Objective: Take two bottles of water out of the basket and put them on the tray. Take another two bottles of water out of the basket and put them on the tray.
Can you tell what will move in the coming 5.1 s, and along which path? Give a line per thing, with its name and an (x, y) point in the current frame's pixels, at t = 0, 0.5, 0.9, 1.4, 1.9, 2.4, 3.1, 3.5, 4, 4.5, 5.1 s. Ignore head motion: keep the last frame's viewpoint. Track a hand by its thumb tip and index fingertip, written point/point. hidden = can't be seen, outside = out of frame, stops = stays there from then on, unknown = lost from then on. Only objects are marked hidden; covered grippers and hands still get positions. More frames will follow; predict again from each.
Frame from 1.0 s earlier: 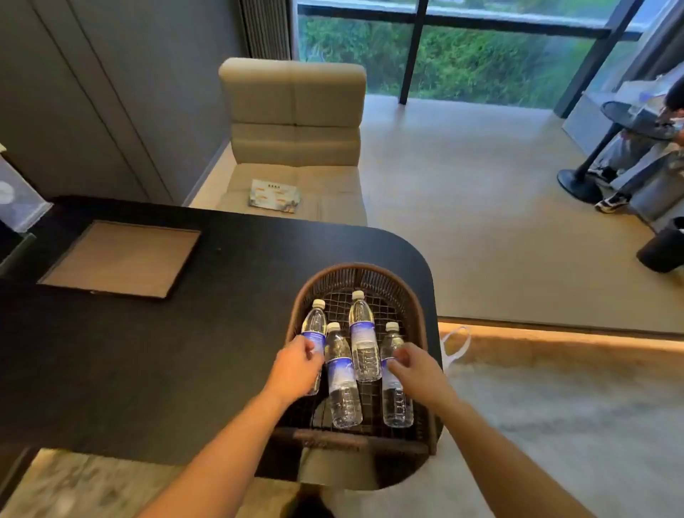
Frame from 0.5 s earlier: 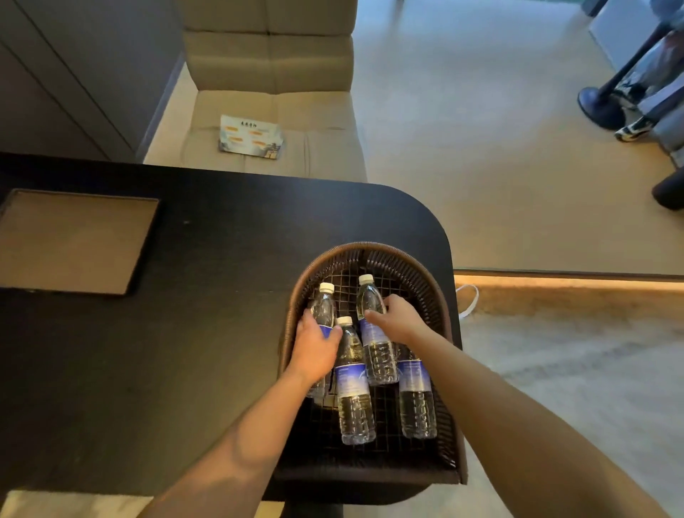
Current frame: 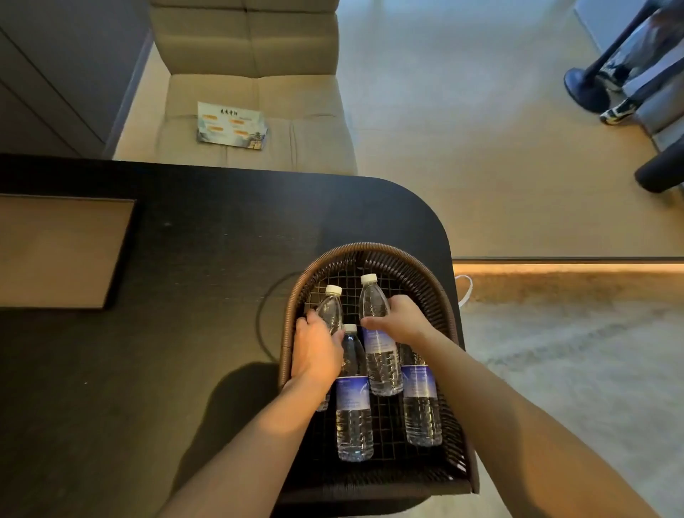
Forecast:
clear water bottle with blue label: (326, 342) (329, 371) (248, 406) outside outside outside outside outside stops
clear water bottle with blue label: (378, 336) (393, 374) (354, 444) (85, 431) outside outside outside outside stops
left hand: (341, 329)/(316, 312) (346, 378)/(338, 357) (265, 437)/(224, 371) outside outside outside outside outside outside (74, 428)/(80, 398) (304, 445)/(299, 423)
right hand: (363, 323)/(376, 318) (375, 376)/(394, 348) (330, 444)/(375, 393) (60, 444)/(95, 382) outside outside outside outside (14, 279)/(46, 245) (160, 418)/(191, 378) (375, 462)/(399, 434)

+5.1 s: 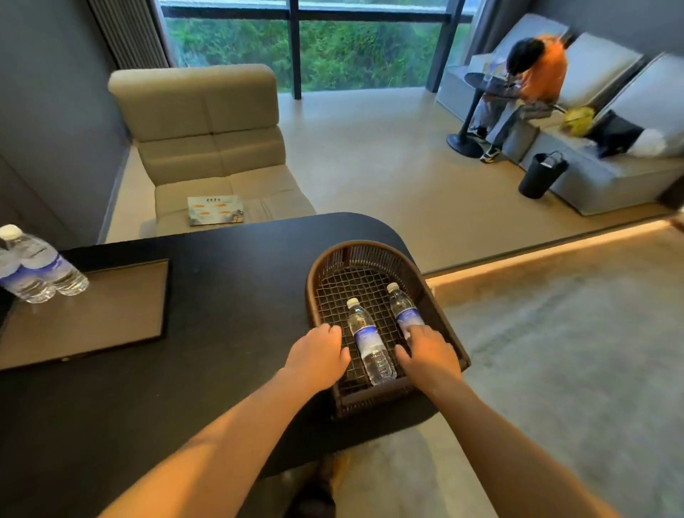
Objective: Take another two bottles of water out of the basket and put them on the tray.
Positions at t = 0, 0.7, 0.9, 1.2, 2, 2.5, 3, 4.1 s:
clear water bottle with blue label: (370, 343) (370, 345) (367, 346) (368, 346) (357, 320) (212, 340) (27, 345) outside
clear water bottle with blue label: (408, 318) (400, 336) (394, 347) (395, 342) (399, 313) (293, 309) (152, 314) (70, 293)
left hand: (348, 346)/(340, 340) (373, 316)/(355, 317) (369, 319)/(355, 320) (368, 320)/(358, 320) (370, 317)/(354, 291) (236, 334)/(211, 306) (55, 340)/(19, 319) outside
right hand: (395, 346)/(405, 331) (384, 311)/(402, 300) (374, 316)/(388, 313) (377, 313)/(388, 311) (385, 312)/(392, 288) (263, 328)/(275, 291) (97, 328)/(116, 290) (7, 294)/(27, 265)

